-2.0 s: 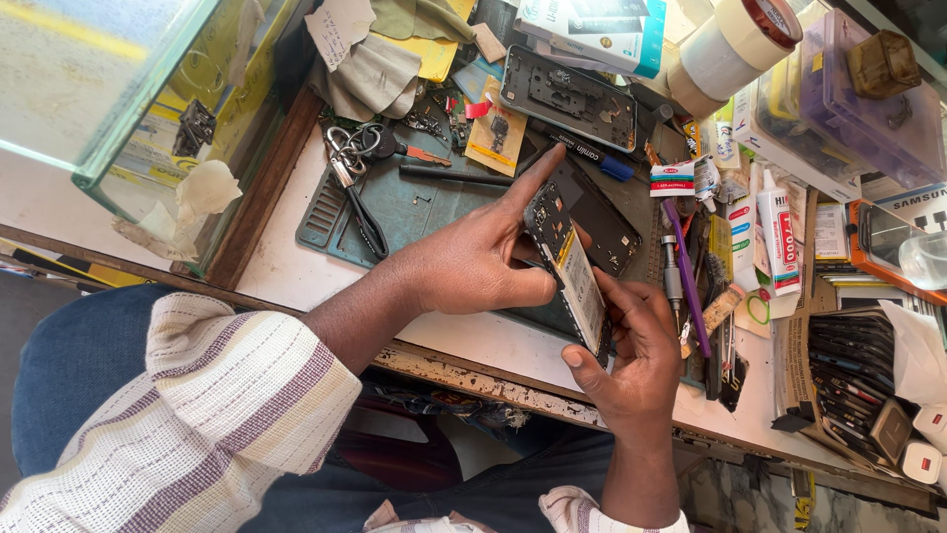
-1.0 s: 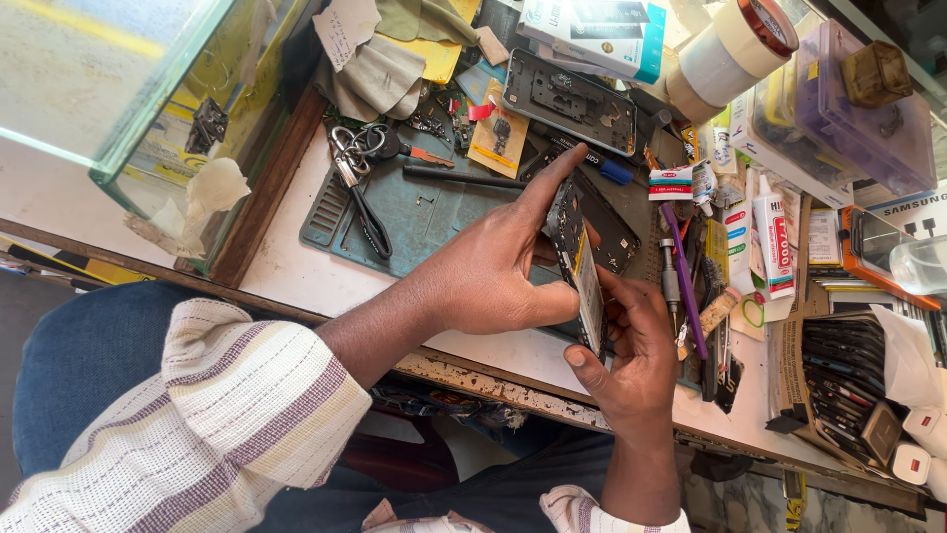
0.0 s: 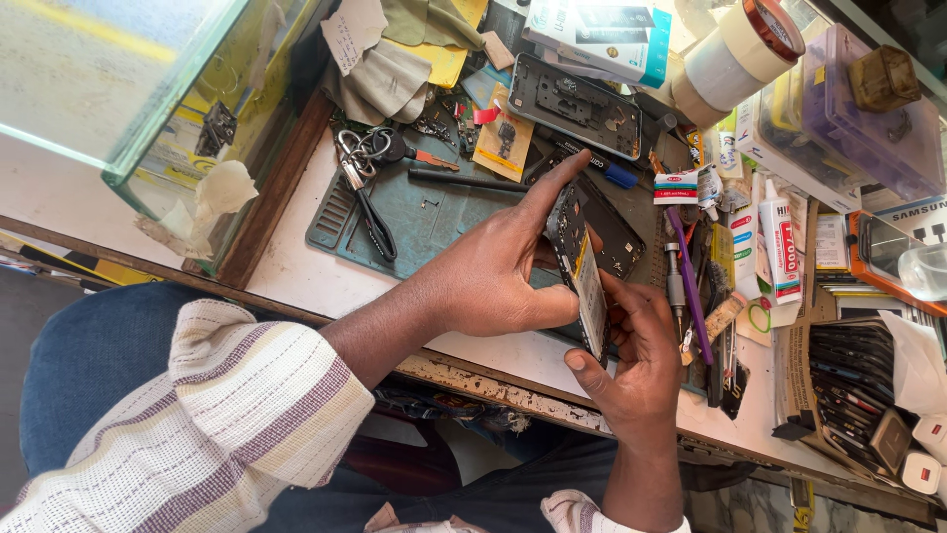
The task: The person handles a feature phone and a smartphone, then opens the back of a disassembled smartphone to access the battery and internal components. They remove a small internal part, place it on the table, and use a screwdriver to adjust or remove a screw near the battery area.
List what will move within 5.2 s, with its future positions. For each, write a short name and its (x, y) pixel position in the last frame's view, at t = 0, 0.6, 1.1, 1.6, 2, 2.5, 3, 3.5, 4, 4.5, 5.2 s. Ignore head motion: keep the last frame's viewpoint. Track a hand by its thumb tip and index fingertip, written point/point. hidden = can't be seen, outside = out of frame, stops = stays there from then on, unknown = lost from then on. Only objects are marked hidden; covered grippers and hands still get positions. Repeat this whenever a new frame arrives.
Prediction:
opened smartphone with exposed battery: (577, 272) (575, 272) (573, 274) (573, 272) (569, 276) (580, 272) (619, 256) (614, 265) (617, 265) (599, 250) (596, 256)
left hand: (569, 301)/(577, 144) (574, 299)/(575, 148) (566, 299)/(574, 148) (569, 299)/(574, 149) (559, 301)/(569, 150) (592, 293)/(569, 150) (662, 256)/(566, 178) (644, 260)/(545, 180) (650, 251)/(567, 184) (638, 226)/(540, 171) (624, 209)/(530, 193)
right hand: (566, 357)/(602, 275) (563, 358)/(598, 276) (561, 357)/(598, 275) (557, 355)/(597, 276) (554, 355)/(595, 276) (575, 355)/(599, 278) (645, 340)/(617, 287) (637, 338)/(609, 284) (675, 326)/(614, 282) (607, 333)/(620, 277) (642, 322)/(617, 286)

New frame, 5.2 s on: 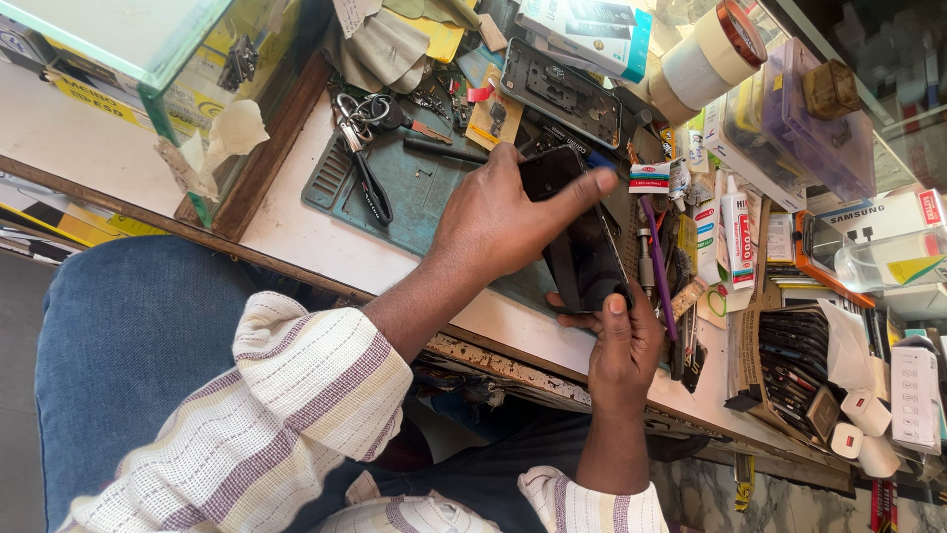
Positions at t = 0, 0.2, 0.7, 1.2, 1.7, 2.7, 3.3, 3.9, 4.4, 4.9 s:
opened smartphone with exposed battery: (579, 234) (579, 233) (577, 235) (577, 235) (570, 243) (499, 259) (502, 262) (514, 270) stops
left hand: (609, 186)/(517, 172) (577, 151)/(520, 183) (568, 138)/(520, 179) (570, 142)/(521, 178) (581, 140)/(545, 144) (453, 299)/(466, 213) (456, 299)/(463, 228) (509, 327)/(531, 228) (512, 333)/(532, 248) (508, 337)/(529, 251)
right hand: (618, 296)/(595, 264) (631, 301)/(596, 266) (644, 304)/(597, 266) (648, 299)/(587, 272) (614, 315)/(597, 260) (536, 318)/(572, 239) (632, 316)/(655, 284) (594, 319)/(604, 293) (574, 306)/(558, 282) (575, 309)/(552, 285)

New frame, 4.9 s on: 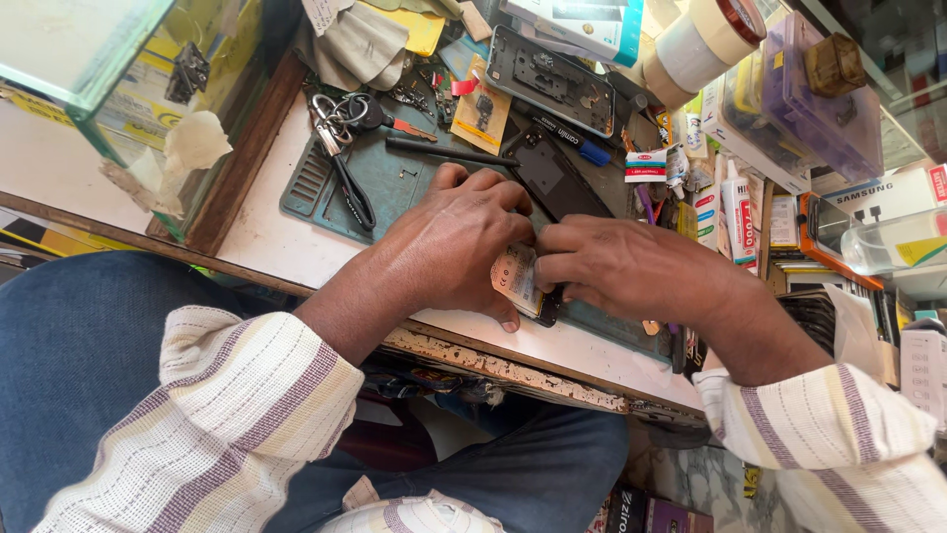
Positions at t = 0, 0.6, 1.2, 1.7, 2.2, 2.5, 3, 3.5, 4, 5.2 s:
small black speaker module: (550, 303) (549, 304) (550, 302) (550, 301) (551, 300) (573, 303) (600, 324) (589, 322) (559, 327) (547, 307)
left hand: (502, 337)/(522, 248) (502, 336)/(522, 246) (502, 339)/(527, 246) (500, 338)/(520, 247) (500, 338)/(524, 246) (502, 337)/(525, 245) (503, 328)/(520, 242) (505, 327)/(524, 232) (540, 279)/(559, 266) (515, 303)/(548, 282)
right hand: (570, 307)/(546, 283) (565, 304)/(558, 288) (567, 311)/(538, 281) (562, 310)/(533, 289) (568, 308)/(556, 283) (582, 307)/(576, 292) (607, 327)/(613, 325) (593, 325)/(605, 331) (569, 338)/(575, 338) (547, 381)/(589, 338)

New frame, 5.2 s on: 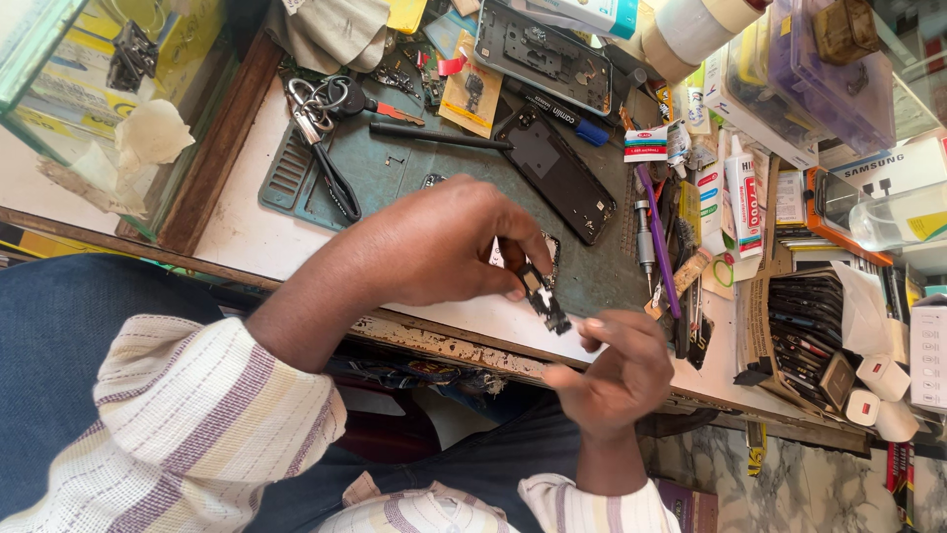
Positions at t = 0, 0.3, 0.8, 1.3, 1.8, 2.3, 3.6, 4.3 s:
small black speaker module: (543, 298) (545, 283) (524, 261) (515, 232) (506, 216) (506, 221) (517, 229) (509, 222)
smartphone with dark blue screen: hidden hidden hidden hidden (745, 316) (903, 247) (867, 127) (848, 131)
left hand: (510, 294)/(544, 271) (519, 275)/(547, 251) (510, 265)/(528, 233) (480, 231)/(499, 195) (487, 222)/(499, 191) (484, 226)/(499, 195) (498, 241)/(510, 208) (489, 230)/(504, 197)

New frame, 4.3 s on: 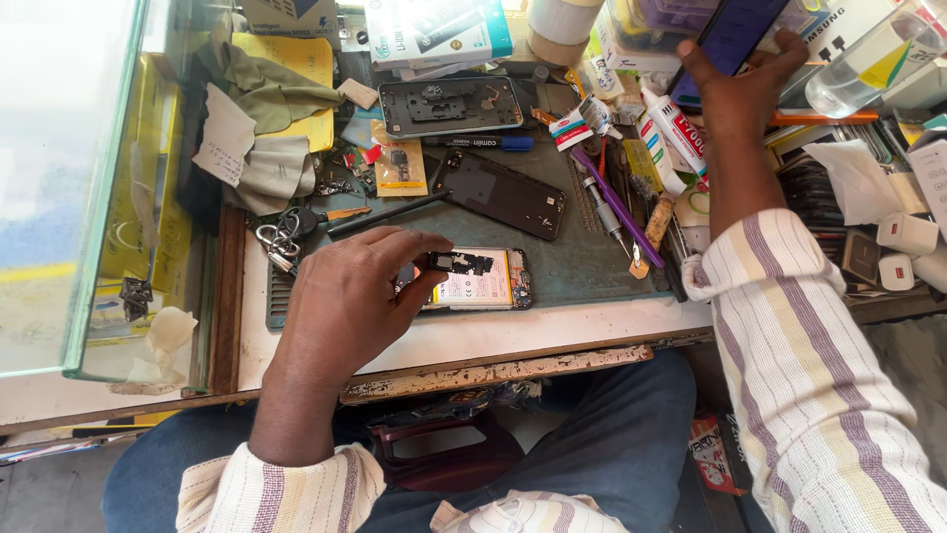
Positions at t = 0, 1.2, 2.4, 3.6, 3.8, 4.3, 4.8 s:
small black speaker module: (457, 262) (507, 319) (514, 319) (526, 344) (526, 341) (522, 337) (520, 334)
smartphone with dark blue screen: (728, 44) (693, 90) stops
left hand: (444, 276)/(444, 245) (483, 333)/(479, 298) (491, 330)/(491, 305) (501, 351)/(499, 324) stops
right hand: (680, 36)/outside (520, 340)/(524, 303) (525, 339)/(536, 312) (537, 369)/(547, 341) (539, 365)/(548, 339) (532, 355)/(543, 334) (532, 346)/(545, 324)

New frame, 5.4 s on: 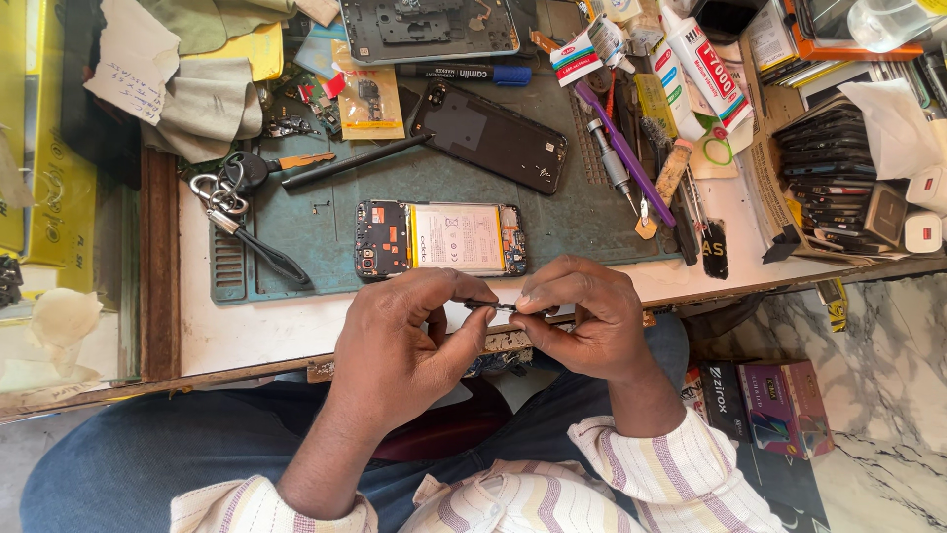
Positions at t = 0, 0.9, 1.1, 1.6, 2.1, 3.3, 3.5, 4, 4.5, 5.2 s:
small black speaker module: (503, 306) (515, 301) (581, 253) (615, 239) (600, 229) stops
left hand: (489, 317)/(483, 305) (488, 322)/(488, 287) (485, 318)/(487, 277) (489, 322)/(487, 290) (487, 319)/(486, 288) (488, 322)/(484, 294) (490, 321)/(485, 293) (485, 322)/(484, 293) (486, 321)/(474, 310) (489, 322)/(473, 312)
right hand: (514, 326)/(527, 307) (526, 315)/(538, 291) (589, 275)/(604, 245) (623, 254)/(635, 223) (596, 212)/(603, 209) (694, 220)/(700, 214) (693, 217)/(693, 211) (660, 195)/(659, 179) (640, 164)/(653, 161) (717, 119)/(711, 128)

